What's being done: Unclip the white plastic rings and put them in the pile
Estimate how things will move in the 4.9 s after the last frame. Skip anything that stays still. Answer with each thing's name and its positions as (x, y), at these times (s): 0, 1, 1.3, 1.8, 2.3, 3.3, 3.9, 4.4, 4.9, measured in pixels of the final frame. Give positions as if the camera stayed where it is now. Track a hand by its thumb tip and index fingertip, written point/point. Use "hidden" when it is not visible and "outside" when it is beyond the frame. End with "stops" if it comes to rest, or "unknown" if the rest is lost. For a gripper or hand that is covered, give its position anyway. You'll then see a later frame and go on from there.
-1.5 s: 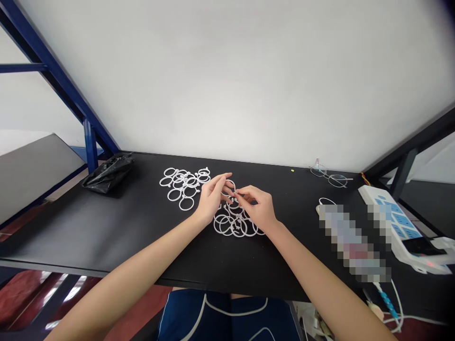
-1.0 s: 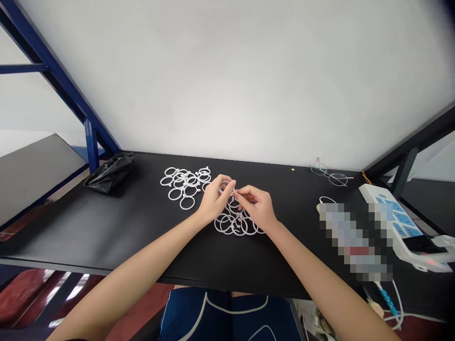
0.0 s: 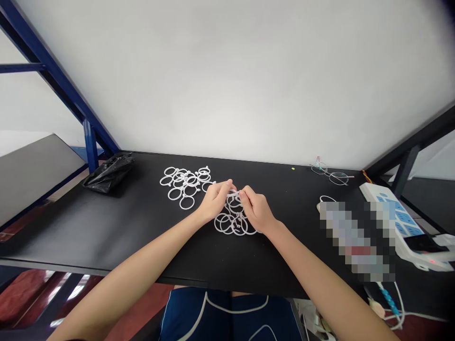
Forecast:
left hand: (231, 179)/(235, 195) (230, 183)/(235, 196) (231, 182)/(236, 197) (231, 183)/(235, 196) (231, 180)/(234, 195) (230, 179)/(234, 196) (230, 179)/(234, 198) (235, 184)/(233, 201) (241, 189)/(233, 207)

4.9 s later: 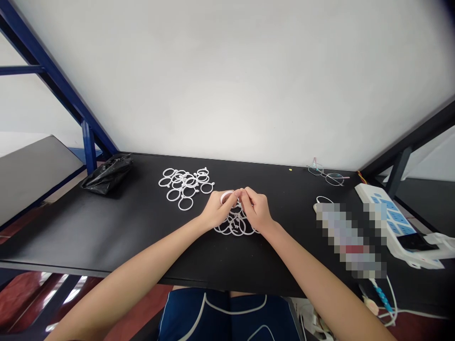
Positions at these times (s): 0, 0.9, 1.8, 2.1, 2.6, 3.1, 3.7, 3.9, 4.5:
white plastic ring: (228, 197) (198, 181) hidden hidden hidden hidden hidden hidden hidden
white plastic ring: hidden (232, 202) (232, 202) (232, 202) (232, 202) (234, 201) (239, 195) stops
left hand: (239, 190)/(231, 207) (193, 176)/(207, 176) (193, 172)/(210, 174) (200, 171)/(213, 174) (218, 180)/(218, 181) (222, 182)/(222, 184) (229, 185)/(229, 188) (230, 185)/(230, 188) (232, 186)/(230, 185)
right hand: (241, 191)/(247, 206) (239, 193)/(245, 207) (238, 193)/(245, 207) (235, 194)/(239, 201) (235, 200)/(231, 195) (238, 199)/(234, 195) (240, 191)/(236, 190) (240, 190)/(237, 190) (244, 187)/(239, 185)

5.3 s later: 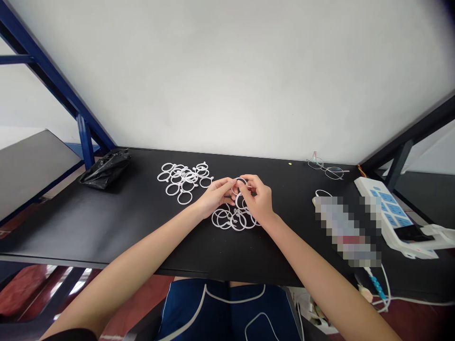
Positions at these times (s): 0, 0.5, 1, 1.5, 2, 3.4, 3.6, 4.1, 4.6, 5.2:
white plastic ring: (240, 186) (226, 179) (224, 180) (227, 180) (226, 181) (228, 186) stops
left hand: (237, 180)/(236, 190) (225, 169)/(227, 176) (223, 170)/(218, 181) (225, 173)/(219, 184) (226, 172)/(227, 182) (234, 181)/(235, 191) stops
right hand: (240, 183)/(240, 181) (236, 186)/(237, 188) (235, 186)/(240, 195) (235, 189)/(234, 183) (237, 187)/(234, 188) (238, 185)/(246, 197) stops

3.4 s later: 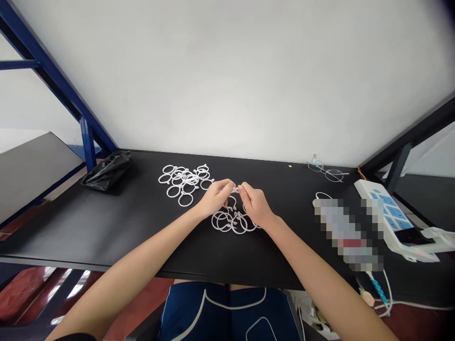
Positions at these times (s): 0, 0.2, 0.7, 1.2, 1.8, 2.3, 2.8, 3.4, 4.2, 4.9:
white plastic ring: (229, 189) (229, 188) (230, 189) (229, 190) (229, 190) (229, 189) (230, 189) (205, 177) hidden hidden
left hand: (234, 183)/(235, 193) (234, 183)/(234, 194) (233, 184)/(233, 194) (235, 183)/(232, 195) (237, 182)/(233, 194) (236, 181)/(232, 194) (238, 183)/(236, 195) (203, 163)/(209, 174) (200, 170)/(205, 178) (208, 176)/(208, 184)

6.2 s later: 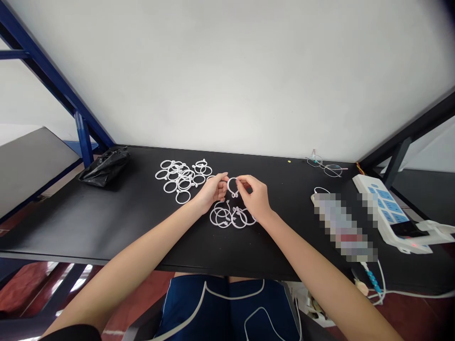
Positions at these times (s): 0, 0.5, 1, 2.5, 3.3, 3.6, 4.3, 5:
white plastic ring: (234, 186) (233, 186) (227, 178) (224, 178) (222, 182) stops
left hand: (229, 173)/(229, 182) (234, 176)/(228, 190) (226, 169)/(223, 181) (235, 176)/(232, 173) (231, 171)/(228, 184) stops
right hand: (239, 181)/(234, 182) (238, 182)/(232, 181) (236, 183)/(231, 183) (235, 184)/(232, 185) (234, 186)/(230, 186) (234, 186)/(231, 187) (235, 187)/(236, 194) (234, 188)/(236, 195)

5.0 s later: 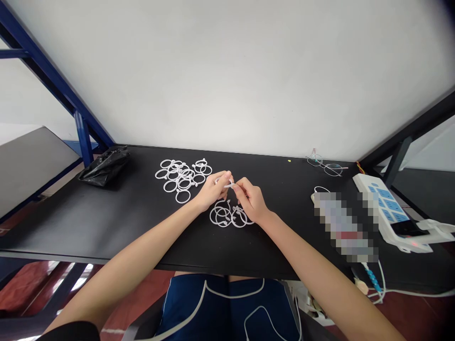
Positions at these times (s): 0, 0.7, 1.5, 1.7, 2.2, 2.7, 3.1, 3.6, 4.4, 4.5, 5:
white plastic ring: (223, 182) (224, 181) (223, 182) (224, 182) (224, 183) (224, 182) (226, 185) (226, 185) (204, 175) hidden hidden
left hand: (231, 171)/(232, 184) (235, 174)/(232, 185) (232, 172)/(232, 185) (231, 173)/(231, 186) (232, 173)/(232, 186) (233, 173)/(233, 184) (238, 179)/(237, 190) (236, 175)/(231, 192) (193, 159)/(208, 175) (194, 160)/(208, 174) (201, 166)/(210, 172)
right hand: (234, 187)/(236, 194) (235, 186)/(237, 194) (234, 187)/(237, 195) (234, 187)/(237, 195) (234, 187)/(237, 195) (235, 187)/(238, 195) (239, 184)/(240, 192) (237, 185)/(237, 192) (215, 223)/(212, 210) (215, 221)/(214, 212) (219, 209)/(217, 207)

